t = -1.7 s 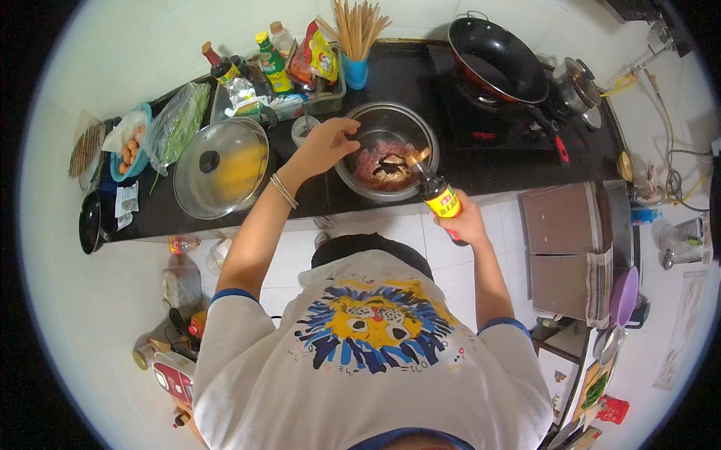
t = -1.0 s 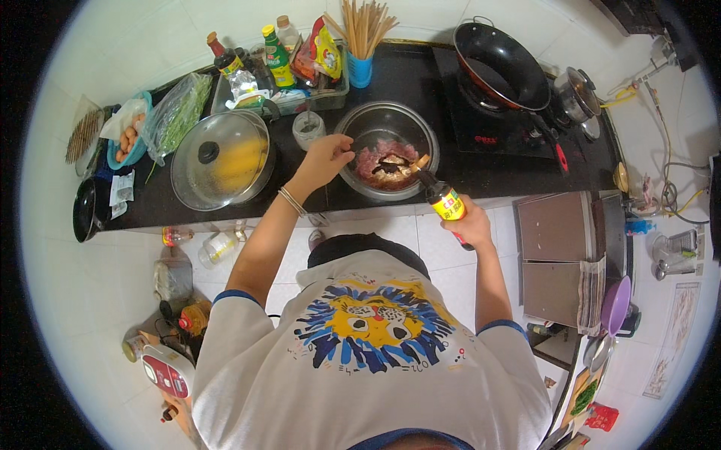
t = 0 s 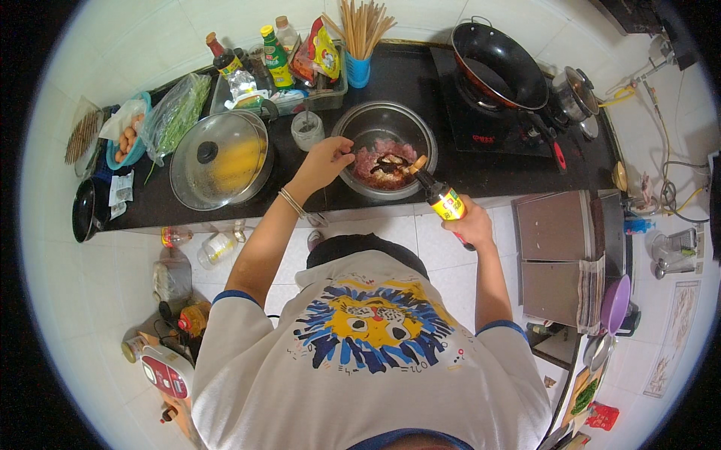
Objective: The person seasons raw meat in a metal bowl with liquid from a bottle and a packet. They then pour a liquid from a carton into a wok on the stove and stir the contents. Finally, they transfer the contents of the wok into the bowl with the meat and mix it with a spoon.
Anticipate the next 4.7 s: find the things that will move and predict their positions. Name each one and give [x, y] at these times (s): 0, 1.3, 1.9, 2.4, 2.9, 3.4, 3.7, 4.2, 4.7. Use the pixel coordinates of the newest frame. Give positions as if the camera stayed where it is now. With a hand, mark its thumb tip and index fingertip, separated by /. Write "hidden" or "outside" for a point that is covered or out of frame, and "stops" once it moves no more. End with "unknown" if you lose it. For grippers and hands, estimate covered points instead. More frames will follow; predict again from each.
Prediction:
small soy sauce bottle with yellow and red label: [447, 204] [444, 197] [331, 100] [230, 56] [245, 52] [257, 62] stops
large dark sauce bottle with red neck: [226, 63] [226, 63] [226, 63] [226, 63] [226, 63] [226, 63] [226, 63] [226, 61] [209, 23]
left hand: [351, 157]/[350, 144] [362, 145]/[362, 127] [326, 61]/[323, 44] [240, 28]/[235, 20] [250, 29]/[240, 29] [259, 46]/[249, 43] [249, 46]/[232, 34] [227, 45]/[219, 50] outside
right hand: [447, 224]/[457, 201] [438, 216]/[447, 193] [325, 130]/[331, 97] [241, 11]/[246, 6] [244, 18]/[247, 17] [258, 44]/[261, 39] [259, 51]/[262, 46] [273, 59]/[273, 52] [266, 61]/[267, 50]

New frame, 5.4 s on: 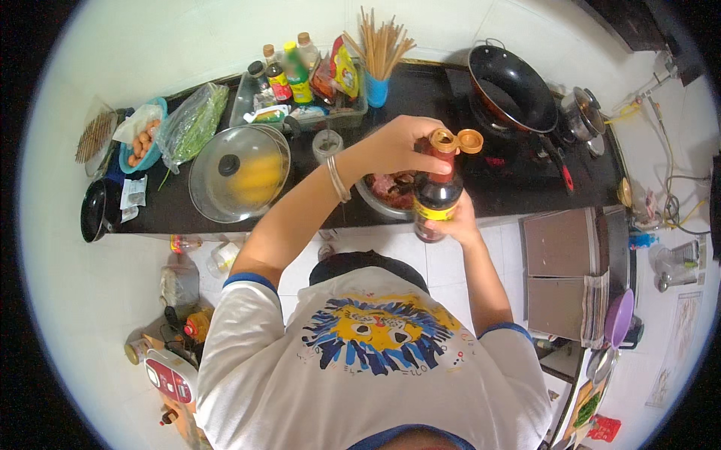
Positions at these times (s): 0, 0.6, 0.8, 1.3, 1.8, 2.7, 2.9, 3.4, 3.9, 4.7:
large dark sauce bottle with red neck: [436, 193] [457, 230] [458, 231] [462, 230] [463, 227] [327, 113] [268, 88] [208, 74] [199, 62] [212, 65]
left hand: [441, 174]/[450, 151] [381, 162]/[378, 150] [380, 164]/[377, 153] [382, 166]/[380, 154] [384, 167]/[382, 154] [324, 72]/[339, 47] [264, 49]/[270, 23] [210, 47]/[208, 29] [201, 44]/[193, 31] [215, 45]/[207, 33]
right hand: [426, 226]/[435, 176] [454, 252]/[469, 225] [457, 251]/[471, 224] [461, 250]/[476, 224] [462, 249]/[477, 221] [330, 153]/[330, 109] [277, 120]/[276, 88] [249, 70]/[246, 74] [265, 110]/[268, 100] [260, 113]/[263, 102]

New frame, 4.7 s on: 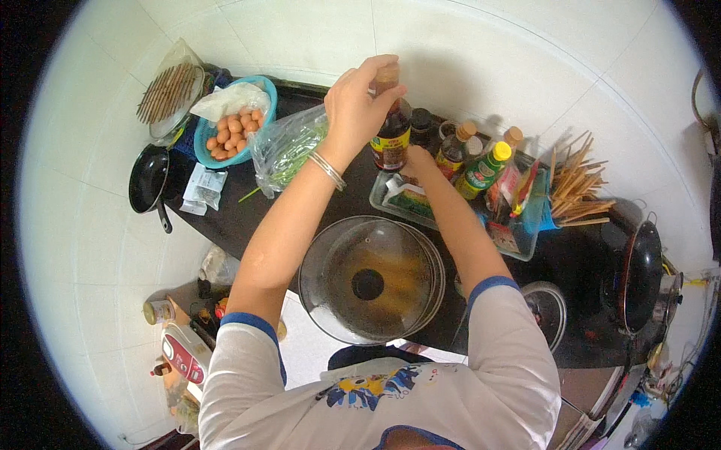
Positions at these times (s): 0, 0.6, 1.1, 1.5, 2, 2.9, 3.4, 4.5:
large dark sauce bottle with red neck: [390, 133] [429, 140] [413, 139] stops
green and blue spouted sauce pouch: [408, 199] [408, 199] [408, 199] [415, 202] [419, 197] [531, 413] outside [538, 421]
left hand: [398, 88]/[391, 60] [440, 113]/[436, 91] [384, 146]/[376, 124] [399, 186]/[396, 184] [392, 162]/[404, 156] [530, 382]/[552, 375] outside/[551, 446] [557, 408]/[548, 402]
right hand: [401, 171]/[406, 154] [432, 190]/[429, 181] [430, 189]/[430, 172] [436, 186]/[436, 172] [450, 167]/[451, 164] [519, 370]/[540, 349] [532, 449]/[536, 447] [539, 412]/[541, 414]

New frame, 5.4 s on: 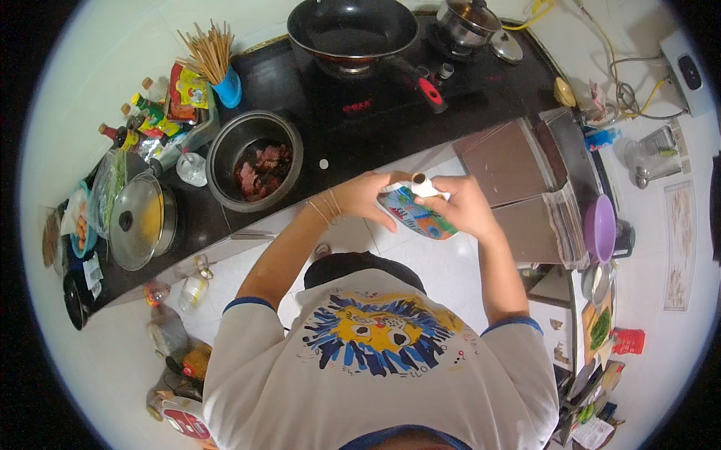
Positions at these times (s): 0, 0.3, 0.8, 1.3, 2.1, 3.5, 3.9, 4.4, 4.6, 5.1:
green and blue spouted sauce pouch: [417, 210] [447, 194] [462, 189] [422, 107] [407, 51] [497, 19] [470, 209] [393, 262] [409, 256] [449, 211]
left hand: [396, 231]/[414, 184] [427, 211]/[427, 193] [459, 213]/[459, 188] [415, 111]/[419, 110] [397, 46]/[410, 47] [401, 242]/[402, 224] [415, 252]/[398, 218] [376, 241]/[379, 234] [383, 241]/[384, 237] [424, 200]/[426, 195]
right hand: [418, 201]/[428, 196] [453, 176]/[462, 168] [466, 152]/[469, 152] [417, 111]/[415, 98] [373, 34]/[390, 48] outside [487, 183]/[476, 178] [427, 243]/[401, 226] [514, 259]/[436, 207] [463, 261]/[441, 198]

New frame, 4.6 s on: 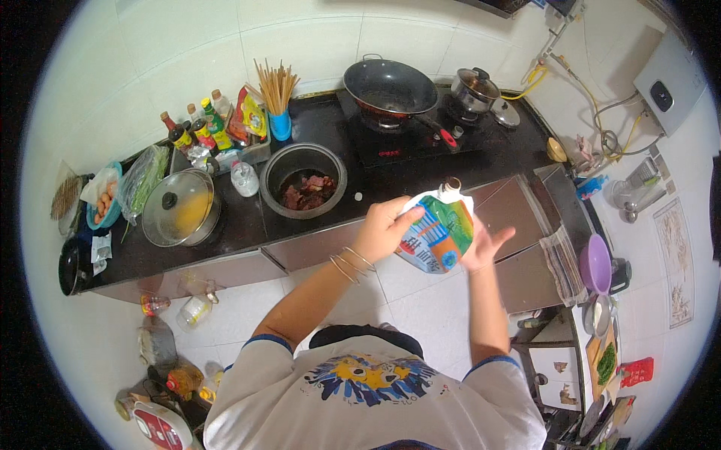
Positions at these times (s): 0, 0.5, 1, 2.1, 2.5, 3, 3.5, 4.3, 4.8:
green and blue spouted sauce pouch: [437, 232] [462, 209] [441, 215] [478, 201] [474, 204] [473, 206] [473, 209] [477, 207] [470, 218]
stove control knob: [447, 129] [447, 129] [447, 129] [426, 133] [426, 132] [428, 133] [428, 133] [438, 132] [438, 132]
left hand: [422, 212]/[420, 215] [447, 193]/[447, 194] [423, 205]/[424, 198] [470, 211]/[464, 209] [468, 215]/[462, 212] [468, 217]/[462, 215] [467, 221]/[460, 217] [470, 218]/[464, 214] [467, 219]/[464, 213]
right hand: [511, 231]/[454, 203] [474, 247]/[455, 208] [476, 229]/[455, 211] [428, 137]/[425, 130] [425, 134]/[426, 130] [424, 133]/[426, 129] [424, 132]/[427, 129] [468, 174]/[452, 176] [471, 239]/[460, 218]

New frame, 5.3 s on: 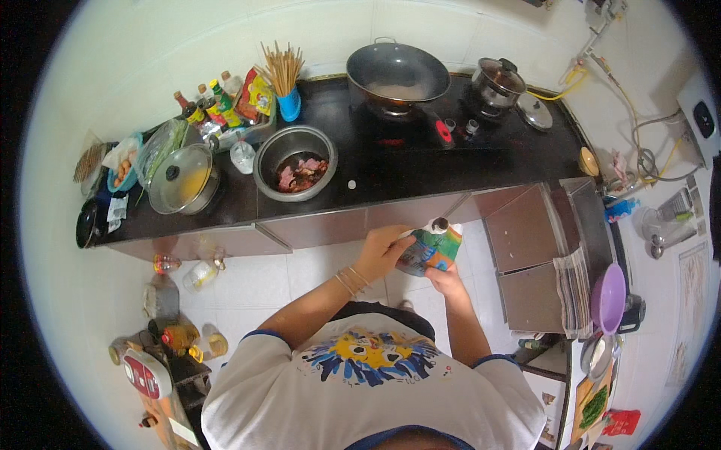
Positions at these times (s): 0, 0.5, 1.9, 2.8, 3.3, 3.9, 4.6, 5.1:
green and blue spouted sauce pouch: [429, 250] [444, 232] [429, 212] [432, 203] [429, 184] [350, 185] [338, 185] [341, 183]
left hand: [412, 239]/[412, 232] [425, 217]/[423, 213] [408, 210]/[406, 199] [413, 198]/[407, 189] [413, 179]/[409, 175] [335, 187]/[342, 193] [327, 190]/[333, 197] [329, 186]/[334, 192]
right hand: [425, 272]/[426, 243] [436, 253]/[438, 227] [424, 225]/[431, 205] [429, 216]/[429, 199] [422, 193]/[427, 182] [345, 192]/[345, 185] [333, 189]/[334, 187] [338, 189]/[337, 184]

